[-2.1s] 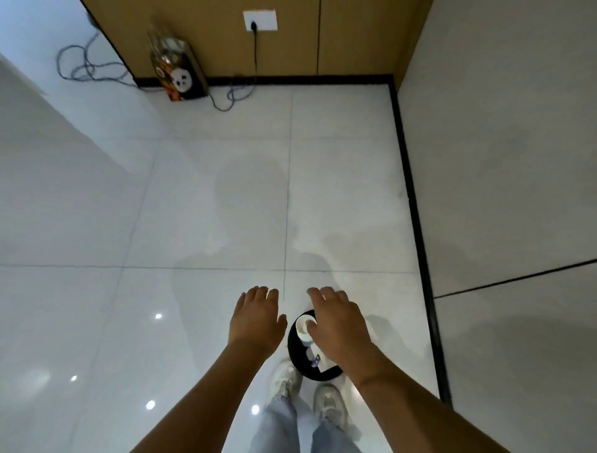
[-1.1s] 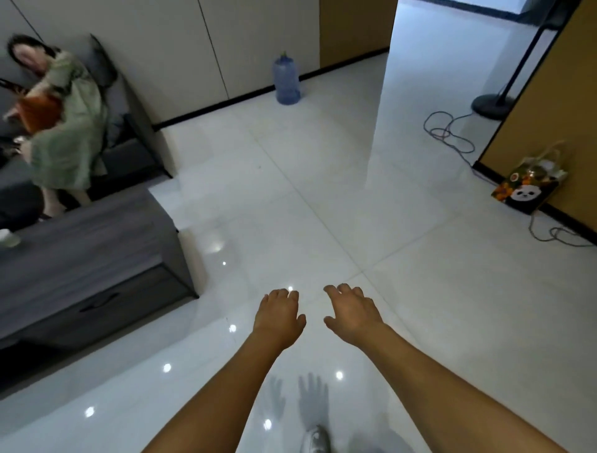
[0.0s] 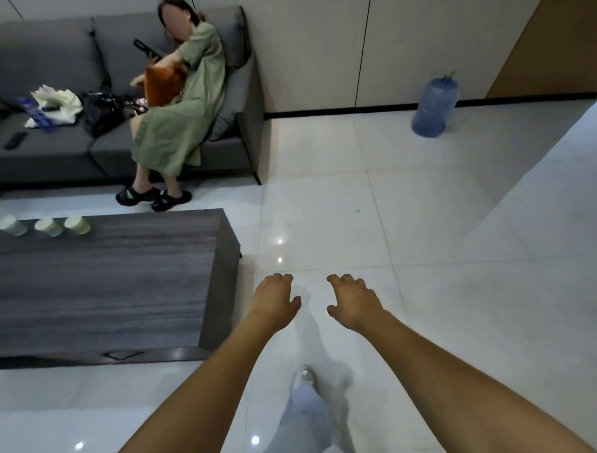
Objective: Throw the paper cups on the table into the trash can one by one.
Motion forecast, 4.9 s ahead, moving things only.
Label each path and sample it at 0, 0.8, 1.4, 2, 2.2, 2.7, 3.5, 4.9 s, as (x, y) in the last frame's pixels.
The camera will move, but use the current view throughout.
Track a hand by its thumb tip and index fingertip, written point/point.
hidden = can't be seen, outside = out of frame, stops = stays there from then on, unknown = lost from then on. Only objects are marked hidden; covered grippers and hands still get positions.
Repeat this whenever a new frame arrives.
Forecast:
white paper cup with green print: (77, 225) (77, 225) (77, 225) (77, 225) (77, 225) (77, 225) (77, 225) (46, 188)
white paper cup: (49, 227) (49, 227) (49, 227) (49, 227) (49, 227) (49, 227) (49, 227) (33, 182)
left hand: (299, 294)/(290, 278) (247, 155)/(238, 152) (176, 125)/(167, 127) (121, 118)/(112, 124) (102, 122)/(93, 130) (41, 156)/(33, 167) (59, 204)/(51, 218) (48, 183)/(29, 197)
right hand: (331, 305)/(330, 277) (270, 152)/(266, 141) (194, 116)/(186, 110) (133, 104)/(120, 102) (111, 107)/(99, 107) (44, 138)/(32, 143) (36, 206)/(19, 215) (39, 177)/(22, 188)

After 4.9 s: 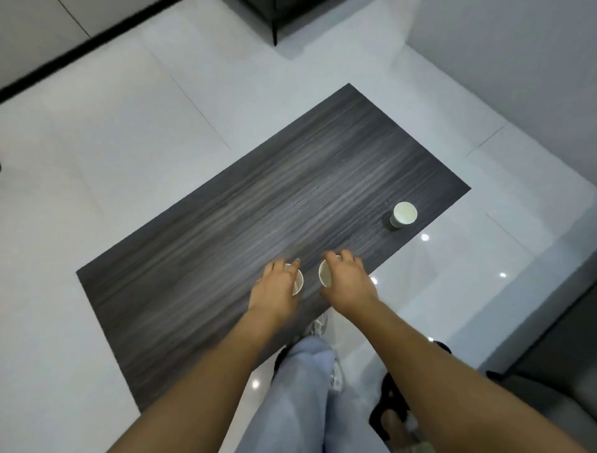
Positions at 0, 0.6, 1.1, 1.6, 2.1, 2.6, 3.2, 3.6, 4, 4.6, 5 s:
white paper cup with green print: (296, 281) (84, 415) outside outside outside outside outside outside outside outside outside
white paper cup: (326, 273) (124, 375) outside outside outside outside outside outside outside outside outside
left hand: (298, 289)/(296, 253) (96, 425)/(73, 387) outside outside outside outside outside outside outside outside outside
right hand: (323, 286)/(325, 254) (130, 393)/(119, 352) outside outside outside outside outside outside outside outside outside

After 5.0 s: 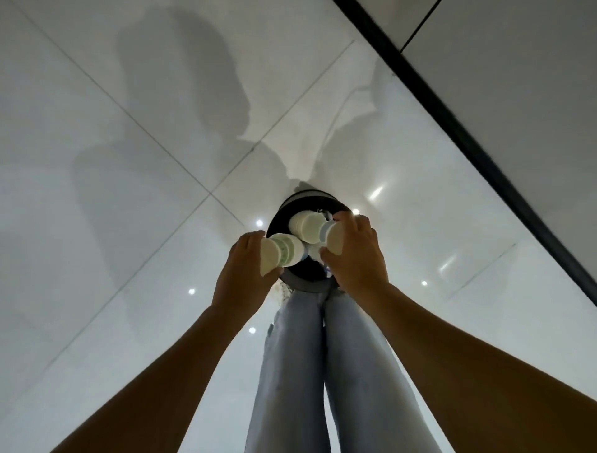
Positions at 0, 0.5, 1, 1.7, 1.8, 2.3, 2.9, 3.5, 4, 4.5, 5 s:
white paper cup with green print: (274, 253) (288, 253) (280, 251) hidden hidden hidden hidden hidden hidden hidden hidden
white paper cup: (331, 236) (308, 225) (304, 224) hidden hidden hidden hidden hidden hidden hidden hidden
left hand: (283, 267)/(263, 232) (298, 264)/(280, 228) (289, 268)/(265, 232) outside outside unknown
right hand: (322, 246)/(335, 212) (293, 230)/(312, 205) (292, 231)/(311, 198) outside unknown

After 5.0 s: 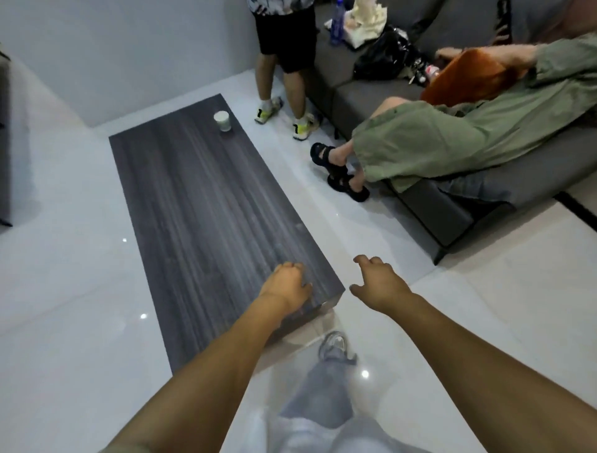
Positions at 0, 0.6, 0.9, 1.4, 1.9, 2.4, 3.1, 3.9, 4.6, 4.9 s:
white paper cup: (223, 120) (223, 120) (223, 120) (223, 120) (223, 120) (223, 120) (225, 124) (212, 101) (273, 229) (323, 311)
left hand: (310, 280)/(301, 269) (316, 191)/(301, 189) (329, 150)/(313, 152) (276, 109)/(265, 115) (238, 83)/(228, 91) (221, 110)/(214, 117) (219, 131)/(213, 137) (218, 107)/(207, 119) (299, 241)/(290, 265) (370, 330)/(369, 359)
right hand: (351, 281)/(357, 258) (347, 182)/(340, 167) (359, 140)/(348, 128) (304, 95)/(296, 88) (261, 70)/(254, 67) (229, 95)/(221, 91) (226, 124)/(216, 121) (220, 97)/(198, 103) (286, 221)/(257, 242) (339, 298)/(313, 334)

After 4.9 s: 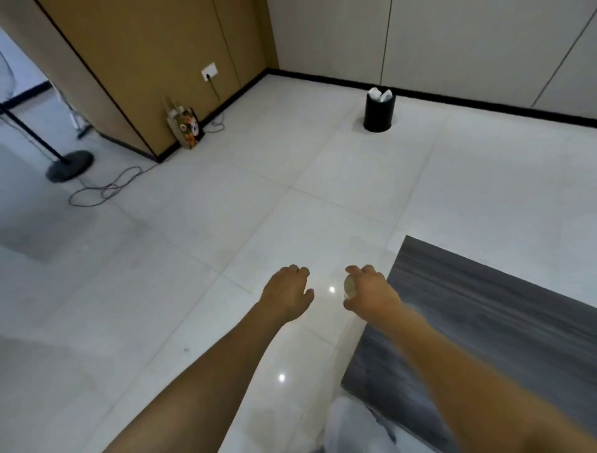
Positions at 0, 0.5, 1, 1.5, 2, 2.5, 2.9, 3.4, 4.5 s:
white paper cup: (350, 287) (313, 224) (330, 136) (338, 76) (365, 40) (365, 26) (368, 24) (381, 24) (373, 83)
left hand: (312, 286)/(304, 273) (282, 223)/(278, 215) (305, 132)/(303, 129) (319, 72)/(319, 70) (347, 35)/(345, 36) (347, 22)/(347, 24) (355, 15)/(355, 17) (375, 12)/(377, 16) (373, 69)/(377, 72)
right hand: (345, 301)/(347, 267) (309, 233)/(312, 211) (326, 142)/(331, 128) (334, 79)/(342, 69) (362, 42)/(368, 35) (361, 28)/(368, 23) (365, 24)/(372, 21) (378, 21)/(387, 21) (372, 80)/(379, 83)

